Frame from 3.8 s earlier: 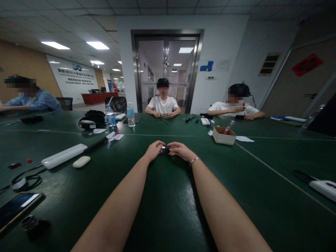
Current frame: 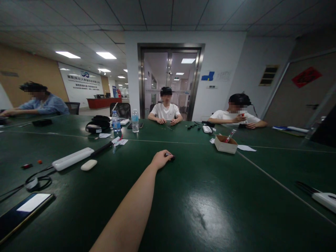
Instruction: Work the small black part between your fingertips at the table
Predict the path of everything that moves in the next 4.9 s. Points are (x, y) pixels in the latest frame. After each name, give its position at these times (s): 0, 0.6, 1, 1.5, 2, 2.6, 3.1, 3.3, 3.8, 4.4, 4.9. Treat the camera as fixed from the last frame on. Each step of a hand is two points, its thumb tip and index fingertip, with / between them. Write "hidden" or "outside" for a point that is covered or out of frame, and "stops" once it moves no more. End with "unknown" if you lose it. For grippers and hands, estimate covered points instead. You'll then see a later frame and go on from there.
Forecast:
small black part: (172, 158) (171, 156) (171, 151) stops
left hand: (188, 158)/(188, 158) (188, 157)/(187, 157) (185, 153)/(186, 152) (184, 153)/(184, 155) (180, 153)/(182, 152) (182, 152)/(182, 154) (183, 153)/(182, 154) (183, 153)/(182, 155) (182, 153)/(181, 156) (181, 152)/(180, 161) (185, 156)/(182, 155)

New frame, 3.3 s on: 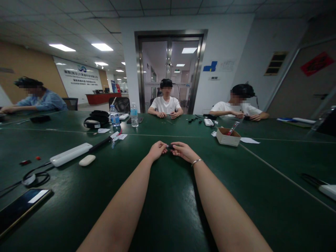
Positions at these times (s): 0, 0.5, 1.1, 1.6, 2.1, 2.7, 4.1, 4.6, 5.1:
left hand: (183, 147)/(182, 149) (183, 147)/(182, 150) (182, 146)/(181, 155) (185, 150)/(182, 149) (183, 147)/(183, 148) (181, 146)/(183, 146) (121, 244)/(153, 186) unknown

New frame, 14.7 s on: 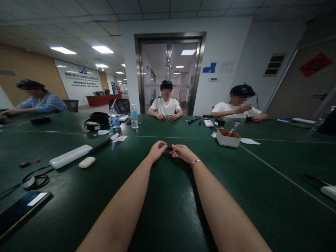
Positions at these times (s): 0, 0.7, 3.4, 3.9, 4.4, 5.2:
small black part: (170, 148) (168, 149) (230, 182) (178, 149) (172, 148) (173, 149)
right hand: (188, 148)/(187, 151) (186, 151)/(186, 149) (239, 188)/(233, 186) (189, 155)/(189, 153) (186, 154)/(186, 152) (187, 155)/(185, 153)

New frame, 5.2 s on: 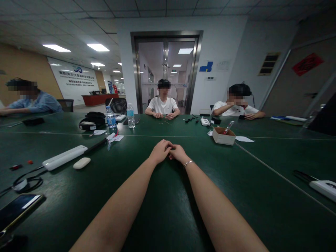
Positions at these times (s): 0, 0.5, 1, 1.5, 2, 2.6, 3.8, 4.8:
left hand: (187, 150)/(190, 150) (183, 151)/(183, 149) (182, 151)/(183, 150) (183, 152)/(183, 150) (183, 153)/(183, 150) (184, 152)/(182, 152) stops

